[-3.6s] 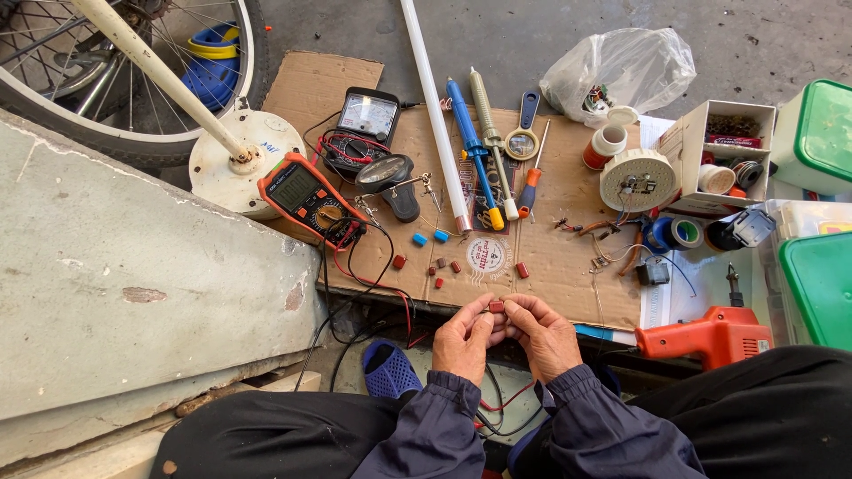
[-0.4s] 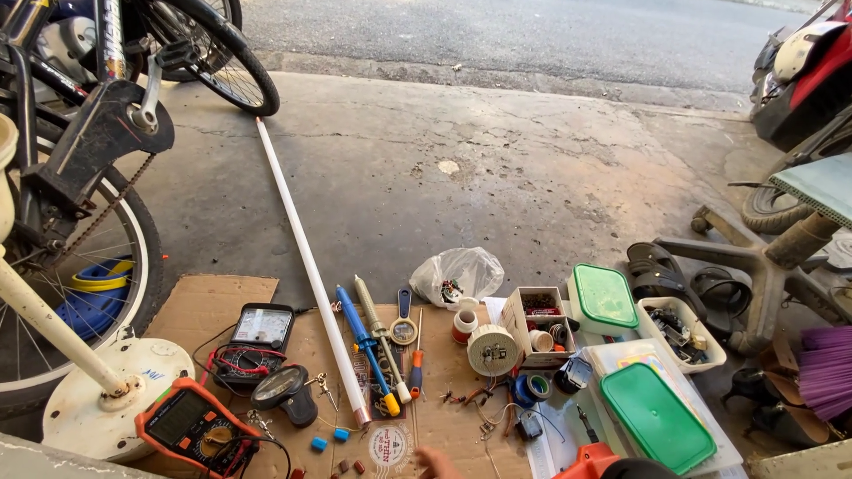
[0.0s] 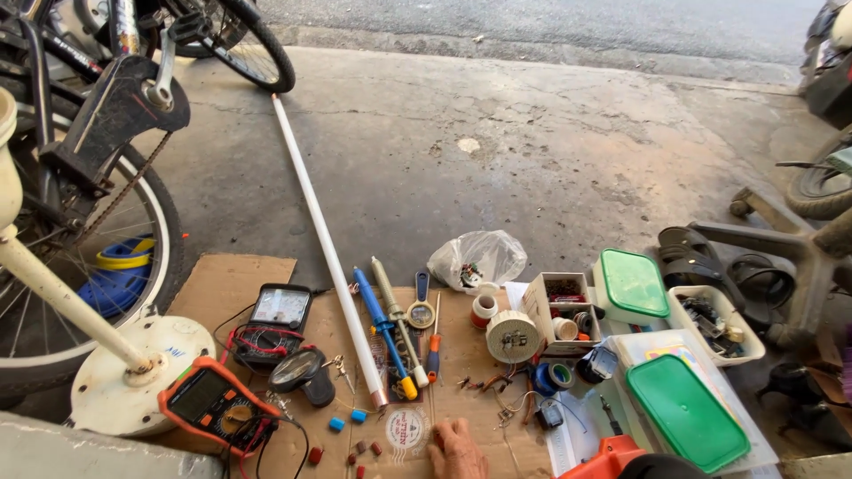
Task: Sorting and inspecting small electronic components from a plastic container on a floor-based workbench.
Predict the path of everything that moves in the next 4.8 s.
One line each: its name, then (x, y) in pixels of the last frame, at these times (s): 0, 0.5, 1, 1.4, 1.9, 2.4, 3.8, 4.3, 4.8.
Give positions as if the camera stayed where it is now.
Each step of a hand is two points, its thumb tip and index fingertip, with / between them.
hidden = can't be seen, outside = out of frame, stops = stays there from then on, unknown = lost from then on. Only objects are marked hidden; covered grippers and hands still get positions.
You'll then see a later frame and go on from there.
red-brown film capacitor: (433, 423) (433, 423) (436, 420) (424, 429) outside outside stops
right hand: (435, 452)/(434, 437) (466, 428)/(463, 416) (442, 431)/(450, 426) (430, 444)/(427, 435) outside/(413, 468) stops

